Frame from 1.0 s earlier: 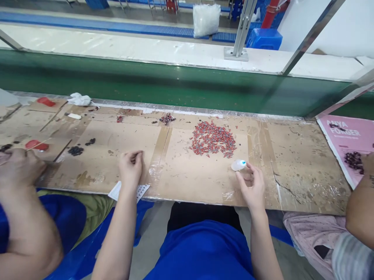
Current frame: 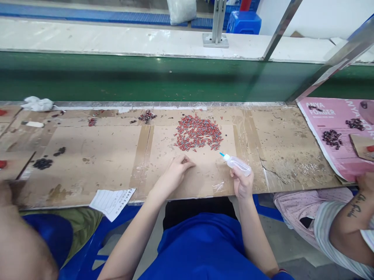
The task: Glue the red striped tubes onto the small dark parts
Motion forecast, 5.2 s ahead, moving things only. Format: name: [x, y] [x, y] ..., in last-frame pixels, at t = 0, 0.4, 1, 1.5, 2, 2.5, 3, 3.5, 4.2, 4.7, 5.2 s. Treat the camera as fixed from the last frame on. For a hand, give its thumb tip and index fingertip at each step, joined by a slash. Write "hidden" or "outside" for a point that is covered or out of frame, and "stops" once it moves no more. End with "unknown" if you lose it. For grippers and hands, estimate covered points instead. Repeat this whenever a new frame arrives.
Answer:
small glue bottle with teal nozzle: [237, 164] [225, 168] [218, 163] [214, 162] [214, 162] [214, 162] [215, 162] [226, 159] stops
left hand: [186, 165]/[196, 167] [194, 172]/[193, 172] [189, 164]/[193, 161] [192, 164]/[194, 164] [192, 164]/[194, 165] [193, 165]/[194, 165] [193, 165]/[194, 165] [188, 157]/[193, 158] [195, 165]/[196, 171] [190, 166]/[192, 166] [195, 169]/[194, 169]
right hand: [234, 165]/[233, 160] [220, 167]/[220, 167] [216, 162]/[216, 164] [212, 160]/[211, 165] [212, 160]/[211, 164] [211, 161]/[210, 165] [213, 160]/[212, 165] [219, 163]/[232, 159] [201, 168]/[195, 170] [202, 167]/[201, 168] [199, 167]/[197, 169]

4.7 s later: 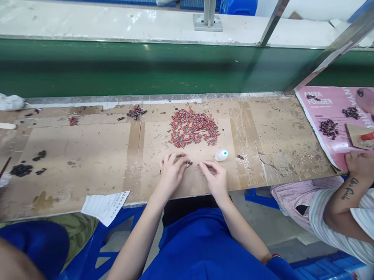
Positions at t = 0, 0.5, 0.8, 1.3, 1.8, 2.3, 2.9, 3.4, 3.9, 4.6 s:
small glue bottle with teal nozzle: [221, 156] [221, 156] [221, 156] [221, 156] [221, 156] [221, 156] [213, 164] stops
small dark part: [189, 163] [193, 166] [193, 167] [193, 171] [240, 158] [253, 155] stops
small dark part: hidden hidden hidden [174, 168] [174, 168] [177, 166] [190, 168] stops
red striped tube: [199, 163] [195, 165] [194, 167] [194, 171] [240, 158] hidden hidden hidden hidden hidden
left hand: [187, 162]/[189, 162] [193, 167]/[191, 166] [193, 170]/[191, 169] [194, 172]/[197, 170] [183, 168]/[181, 160] [175, 167]/[179, 168] [187, 169]/[188, 168] stops
right hand: [199, 164]/[199, 165] [196, 164]/[194, 166] [195, 168]/[195, 167] [197, 172]/[199, 165] [242, 161]/[243, 159] [215, 162]/[219, 151] [211, 164]/[211, 166] stops

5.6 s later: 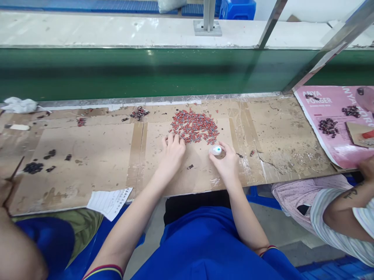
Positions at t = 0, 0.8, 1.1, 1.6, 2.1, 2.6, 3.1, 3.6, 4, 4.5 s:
small glue bottle with teal nozzle: [216, 150] [213, 148] [213, 148] [213, 148] [213, 148] [213, 148] [213, 148] [212, 149] [221, 155] [210, 160]
small dark part: [190, 166] [190, 166] [191, 168] [193, 167] [194, 167] [196, 170] [251, 155] [258, 147] stops
small dark part: [169, 169] [169, 169] [169, 169] [169, 169] [169, 169] [169, 169] [169, 169] [176, 170] [188, 165] [190, 164]
red striped tube: hidden [200, 166] [197, 165] [195, 166] [196, 167] [197, 170] [252, 155] hidden hidden hidden
left hand: [180, 145]/[185, 146] [196, 166]/[195, 162] [187, 169]/[189, 168] [194, 170]/[194, 168] [196, 171]/[195, 169] [198, 171]/[197, 171] [176, 164]/[178, 162] [172, 166]/[177, 171] [185, 165]/[189, 162] [187, 166]/[189, 164]
right hand: [211, 152]/[215, 142] [200, 163]/[199, 166] [198, 164]/[194, 163] [195, 165]/[193, 164] [196, 167]/[194, 166] [198, 171]/[196, 165] [244, 151]/[246, 147] [210, 155]/[214, 148] [228, 150]/[220, 152] [207, 157]/[207, 161]

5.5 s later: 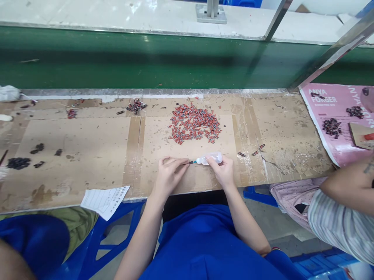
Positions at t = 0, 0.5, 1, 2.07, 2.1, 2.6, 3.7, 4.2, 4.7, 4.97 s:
small glue bottle with teal nozzle: [210, 159] [212, 158] [228, 149] stops
small dark part: [191, 162] [190, 162] [189, 162] [189, 162] [189, 162] [193, 162] [196, 166] [223, 164] [248, 151] [248, 151]
red striped tube: hidden hidden [180, 145] [198, 158] [197, 159] [195, 162] [197, 166] [224, 164] hidden hidden
left hand: [187, 164]/[189, 162] [187, 164]/[188, 163] [180, 148]/[180, 148] [188, 163]/[190, 160] [188, 162]/[190, 160] [190, 164]/[191, 163] [197, 169]/[196, 167] [220, 171]/[216, 160] [158, 165]/[165, 165] [170, 170]/[167, 165]
right hand: [206, 157]/[205, 160] [209, 155]/[208, 158] [220, 153]/[231, 148] [199, 159]/[196, 159] [198, 160]/[195, 159] [196, 163]/[192, 162] [200, 166]/[195, 164] [230, 165]/[226, 162] [219, 157]/[227, 145] [218, 155]/[223, 146]

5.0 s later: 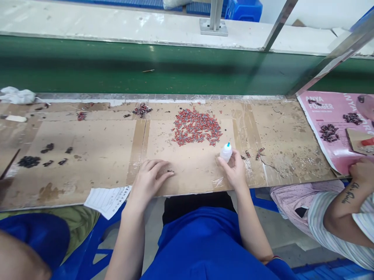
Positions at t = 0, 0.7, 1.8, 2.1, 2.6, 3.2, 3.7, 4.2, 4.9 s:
small glue bottle with teal nozzle: [226, 152] [224, 157] [200, 166] [200, 166] [201, 166] [224, 154] stops
small dark part: [170, 171] [181, 170] [181, 169] [181, 169] [182, 169] [187, 168] [187, 168] [186, 168] [192, 168]
red striped tube: hidden hidden hidden hidden hidden hidden [176, 148] [194, 167] [194, 168]
left hand: [172, 171]/[169, 167] [178, 171]/[178, 171] [179, 171]/[180, 172] [179, 171]/[180, 172] [179, 170]/[180, 171] [182, 155]/[181, 155] [178, 147]/[180, 150] [184, 169]/[187, 166] [190, 170]/[191, 170]
right hand: [219, 158]/[223, 149] [221, 159]/[219, 155] [196, 165]/[196, 171] [195, 166]/[194, 169] [197, 165]/[197, 170] [216, 158]/[226, 152] [205, 172]/[210, 167] [194, 167]/[193, 168] [194, 170]/[192, 171]

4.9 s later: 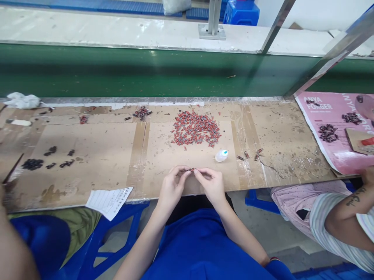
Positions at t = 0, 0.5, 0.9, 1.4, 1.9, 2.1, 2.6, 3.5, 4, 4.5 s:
small glue bottle with teal nozzle: [221, 156] [221, 156] [221, 156] [221, 156] [221, 156] [221, 156] [221, 156] [226, 150] [229, 153] [225, 153]
small dark part: [191, 170] [193, 171] [194, 172] [196, 172] [198, 170] [198, 170] [198, 171] [252, 149] stops
red striped tube: [193, 170] [194, 171] [195, 172] [197, 172] [199, 170] [199, 170] [200, 171] hidden hidden hidden
bunch of small dark parts: [67, 163] [67, 163] [67, 163] [67, 163] [67, 163] [67, 163] [67, 163] [66, 156] [66, 153] [147, 159]
left hand: [189, 171]/[190, 171] [190, 172]/[191, 172] [191, 175]/[193, 175] [195, 175]/[197, 174] [198, 173]/[199, 173] [199, 173]/[198, 172] [200, 174]/[201, 171] [84, 144]/[82, 144] [84, 148]/[87, 149] [160, 155]/[161, 156]
right hand: [193, 171]/[191, 172] [195, 172]/[194, 174] [194, 176]/[195, 176] [199, 174]/[195, 174] [201, 173]/[198, 173] [201, 171]/[198, 172] [206, 171]/[203, 173] [217, 158]/[227, 145] [219, 158]/[225, 152] [219, 159]/[221, 152]

